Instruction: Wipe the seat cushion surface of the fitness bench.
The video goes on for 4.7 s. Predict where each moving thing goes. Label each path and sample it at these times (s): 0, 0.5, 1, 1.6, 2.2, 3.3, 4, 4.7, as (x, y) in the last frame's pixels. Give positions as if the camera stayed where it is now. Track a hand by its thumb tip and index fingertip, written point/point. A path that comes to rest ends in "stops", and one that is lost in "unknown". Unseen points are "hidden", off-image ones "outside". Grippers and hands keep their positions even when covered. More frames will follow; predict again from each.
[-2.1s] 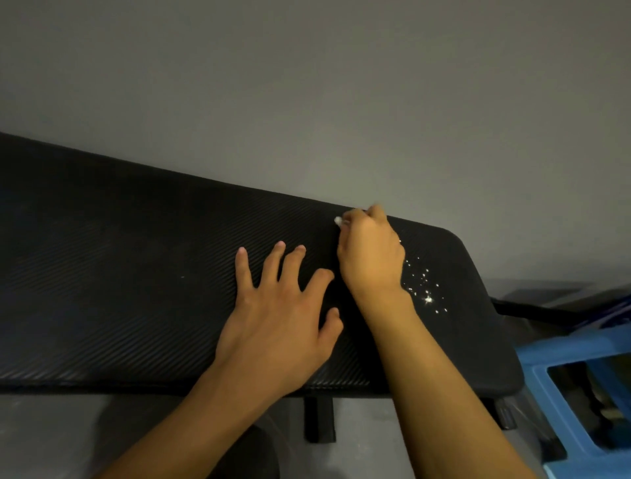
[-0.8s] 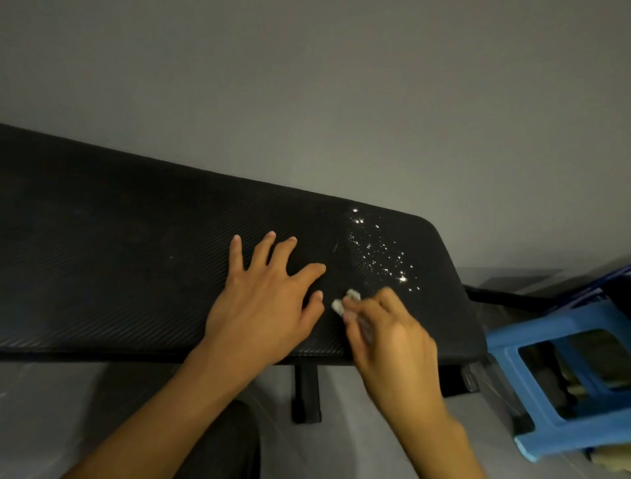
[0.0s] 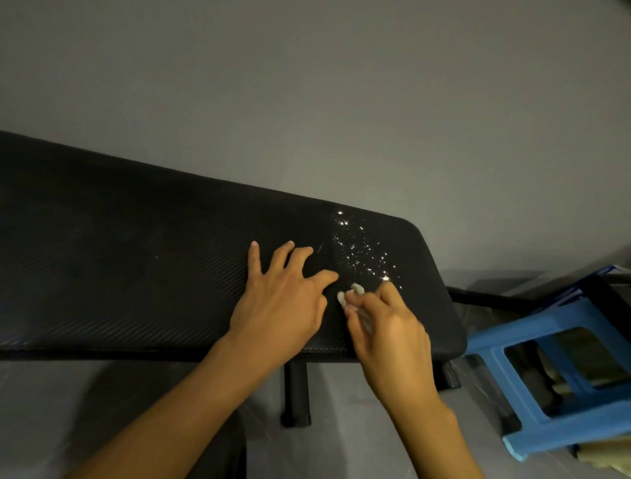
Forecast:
small grey-white towel: (353, 297) (347, 279) (340, 256) (331, 231) (325, 254) (340, 213) (324, 224) (339, 257)
left hand: (323, 291)/(336, 263) (322, 294)/(322, 277) (320, 296)/(320, 277) (319, 297)/(310, 272) (323, 290)/(301, 257) (322, 293)/(301, 258) (321, 291)/(299, 258) (319, 289)/(304, 251)
right hand: (344, 303)/(345, 297) (342, 282)/(342, 274) (342, 254)/(342, 248) (329, 229)/(329, 224) (316, 254)/(313, 249) (340, 209)/(345, 210) (326, 225)/(324, 218) (336, 255)/(337, 250)

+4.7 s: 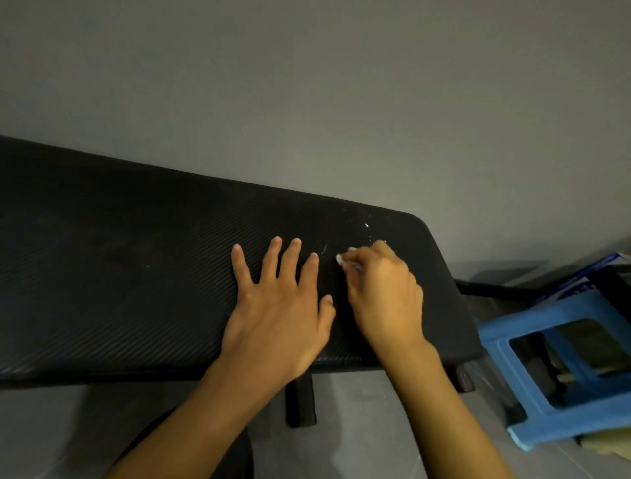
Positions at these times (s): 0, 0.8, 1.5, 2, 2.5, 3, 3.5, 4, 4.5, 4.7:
small grey-white towel: (346, 259) (397, 293) (392, 312) (386, 303) (385, 305) (379, 304) (381, 294) (389, 267) (399, 256) (383, 269)
left hand: (327, 295)/(309, 253) (336, 312)/(338, 288) (339, 314)/(336, 286) (340, 313)/(337, 284) (338, 313)/(336, 286) (338, 313)/(337, 284) (338, 311)/(337, 283) (337, 313)/(337, 285) stops
right hand: (343, 257)/(343, 251) (394, 295)/(395, 292) (389, 318)/(387, 310) (384, 305)/(380, 300) (384, 307)/(380, 303) (380, 305)/(377, 303) (381, 295)/(379, 290) (390, 265)/(391, 264) (400, 253)/(400, 252) (386, 268)/(381, 265)

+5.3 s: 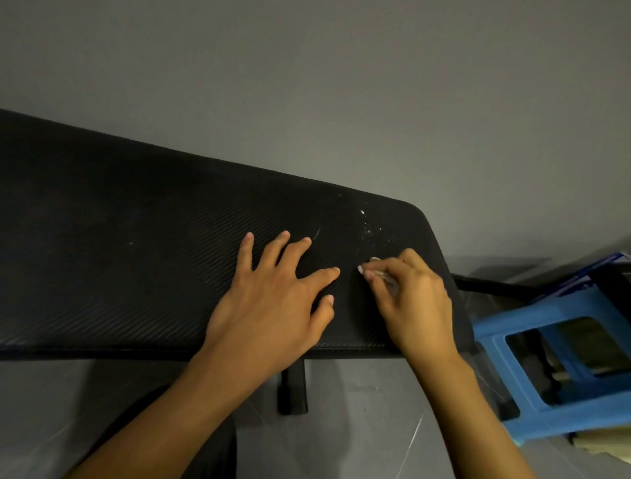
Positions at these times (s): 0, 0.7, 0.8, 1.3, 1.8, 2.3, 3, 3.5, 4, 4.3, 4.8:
small grey-white towel: (373, 269) (361, 235) (363, 210) (362, 218) (359, 236) (342, 222) (395, 235) (390, 221) (357, 210) (338, 190) (377, 229)
right hand: (365, 270)/(363, 267) (363, 230)/(364, 229) (364, 205)/(365, 205) (364, 215)/(365, 213) (355, 233)/(355, 231) (339, 220)/(337, 216) (394, 232)/(396, 233) (389, 217)/(392, 218) (357, 209)/(354, 207) (340, 187)/(339, 189) (378, 226)/(377, 223)

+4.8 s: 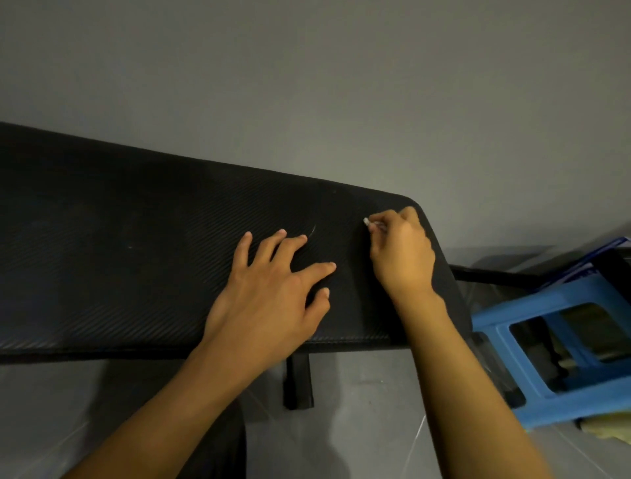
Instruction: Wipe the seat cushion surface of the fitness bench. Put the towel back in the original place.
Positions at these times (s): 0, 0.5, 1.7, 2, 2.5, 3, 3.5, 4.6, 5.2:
small grey-white towel: (373, 223) (375, 212) (404, 281) (416, 256) (423, 240) (396, 214) (423, 248) hidden hidden
left hand: (323, 290)/(327, 264) (326, 289)/(328, 262) (325, 291)/(327, 266) (392, 296)/(396, 263) (414, 277)/(418, 245) (415, 277)/(413, 254) (411, 280)/(408, 256) unknown
right hand: (373, 220)/(373, 217) (376, 211)/(376, 208) (403, 287)/(399, 275) (415, 255)/(414, 250) (422, 241)/(419, 238) (402, 215)/(395, 208) (425, 257)/(418, 243) unknown

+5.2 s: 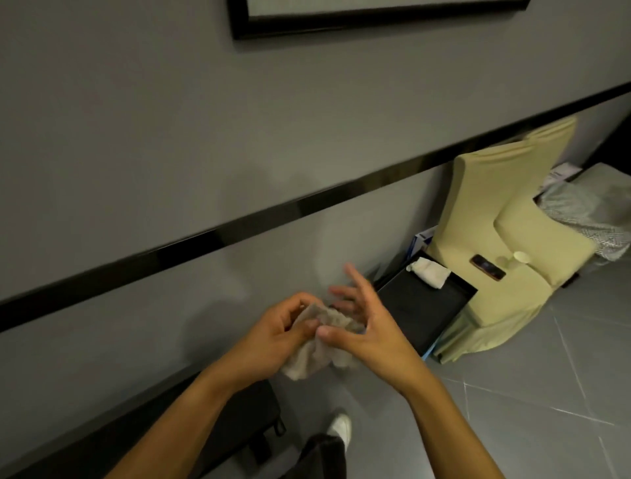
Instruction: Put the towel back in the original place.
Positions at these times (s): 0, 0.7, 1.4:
small grey-white towel: (320, 341) (438, 238) (419, 296)
left hand: (321, 314)/(322, 314) (426, 229)/(412, 217) (417, 308)/(404, 299)
right hand: (315, 334)/(334, 271) (454, 221)/(447, 228) (427, 291)/(425, 290)

